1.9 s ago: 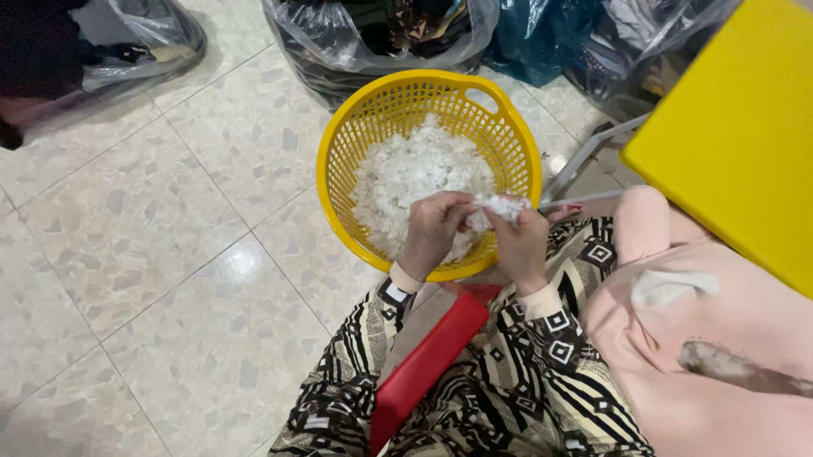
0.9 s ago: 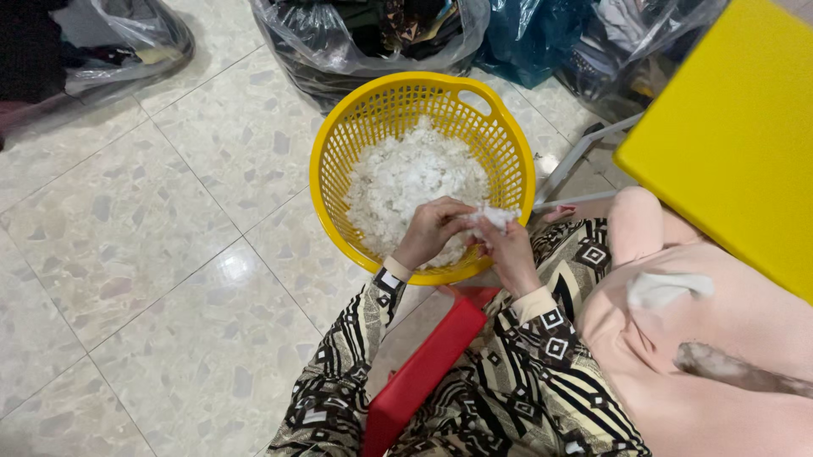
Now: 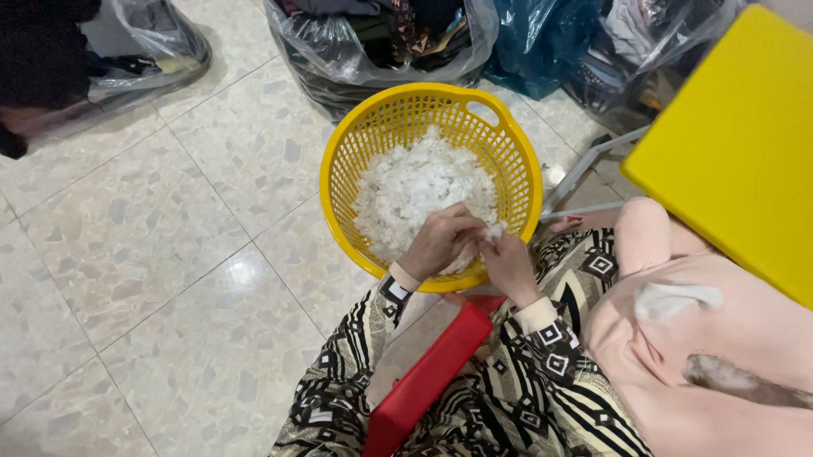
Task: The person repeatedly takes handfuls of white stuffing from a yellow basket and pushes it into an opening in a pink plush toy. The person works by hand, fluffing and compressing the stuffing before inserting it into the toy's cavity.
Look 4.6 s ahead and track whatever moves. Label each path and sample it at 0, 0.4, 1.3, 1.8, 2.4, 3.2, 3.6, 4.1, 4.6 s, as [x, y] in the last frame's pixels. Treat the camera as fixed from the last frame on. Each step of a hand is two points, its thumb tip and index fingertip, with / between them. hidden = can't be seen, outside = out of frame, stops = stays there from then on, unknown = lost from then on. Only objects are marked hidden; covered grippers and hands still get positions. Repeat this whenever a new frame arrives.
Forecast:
pink plush toy: [718, 358] [718, 358] [718, 358] [718, 358] [714, 352] [697, 351] [707, 345] [721, 335] [719, 356]
left hand: [481, 237]/[485, 221] [417, 176]/[417, 171] [410, 188]/[399, 158] [569, 239]/[580, 211] [695, 426]/[701, 414] [723, 421]/[749, 403] [725, 418]/[766, 400] [744, 412]/[748, 355] [735, 425]/[741, 409]
right hand: [482, 240]/[483, 245] [485, 240]/[487, 249] [480, 230]/[505, 183] [689, 355]/[700, 324] outside [712, 428]/[748, 440] [713, 434]/[760, 421] [738, 417]/[767, 411] [782, 399]/[775, 390]

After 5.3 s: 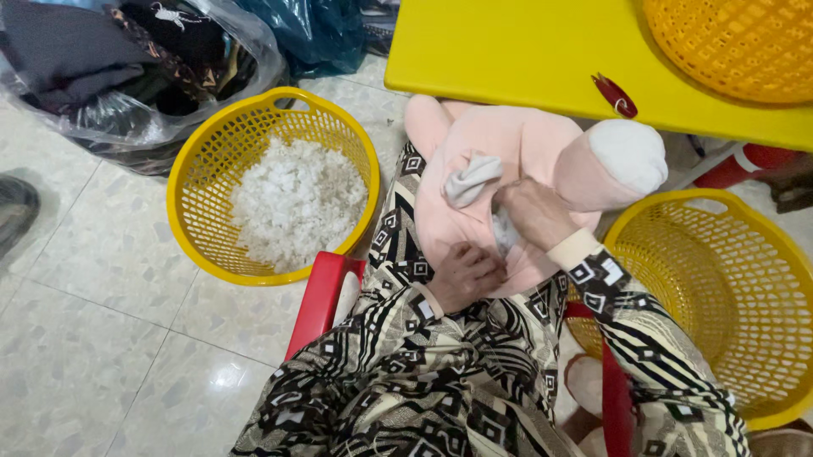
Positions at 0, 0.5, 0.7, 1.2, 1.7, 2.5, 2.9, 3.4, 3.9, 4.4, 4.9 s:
clump of white stuffing: hidden [549, 146] [529, 146] [358, 151] [304, 151] [298, 153] hidden hidden hidden hidden hidden
clump of white stuffing: hidden hidden hidden hidden hidden hidden hidden hidden [520, 188] [489, 182] [397, 136]
left hand: [498, 278]/[504, 273] [518, 219]/[488, 161] [477, 133]/[492, 99] [352, 151]/[355, 137] [192, 176]/[191, 171] [201, 180]/[200, 178] [307, 150]/[287, 124] [526, 192]/[540, 181] [491, 186]/[499, 176] [462, 167]/[471, 158] [387, 148]/[375, 112]
right hand: [510, 204]/[503, 205] [575, 135]/[560, 120] [555, 137]/[545, 120] [375, 151]/[365, 136] [312, 152]/[306, 137] [290, 157]/[294, 138] [366, 178]/[357, 153] [565, 194]/[558, 169] [566, 215]/[572, 184] [506, 192]/[511, 183] [408, 153]/[403, 105]

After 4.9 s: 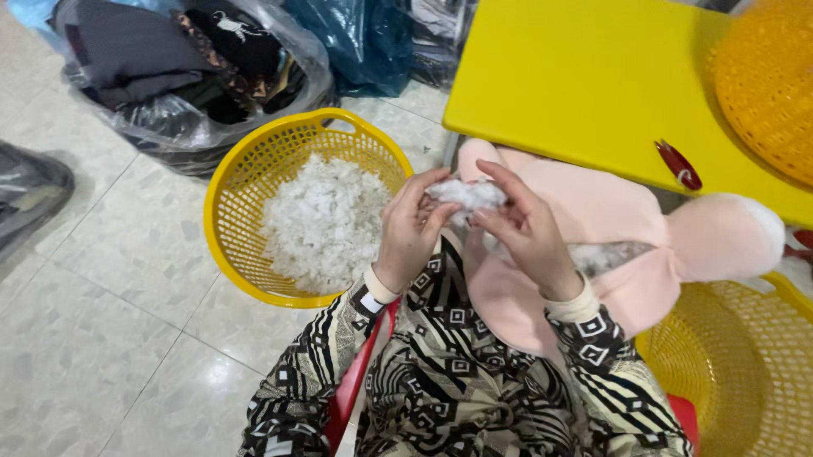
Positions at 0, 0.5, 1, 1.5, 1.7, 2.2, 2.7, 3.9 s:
clump of white stuffing: [466, 196] [382, 210] [341, 227] [355, 229] [346, 231] [374, 231] [364, 190] hidden
left hand: [454, 205]/[446, 169] [240, 197]/[240, 192] [304, 215]/[306, 213] [289, 210]/[291, 207] [337, 233]/[336, 225] [312, 211]/[293, 191] [239, 205]/[241, 198] [543, 236]/[545, 197]
right hand: [479, 216]/[479, 169] [381, 206]/[378, 202] [360, 233]/[357, 228] [356, 229]/[359, 216] [357, 234]/[362, 230] [379, 237]/[368, 213] [370, 185]/[370, 172] [598, 269]/[598, 259]

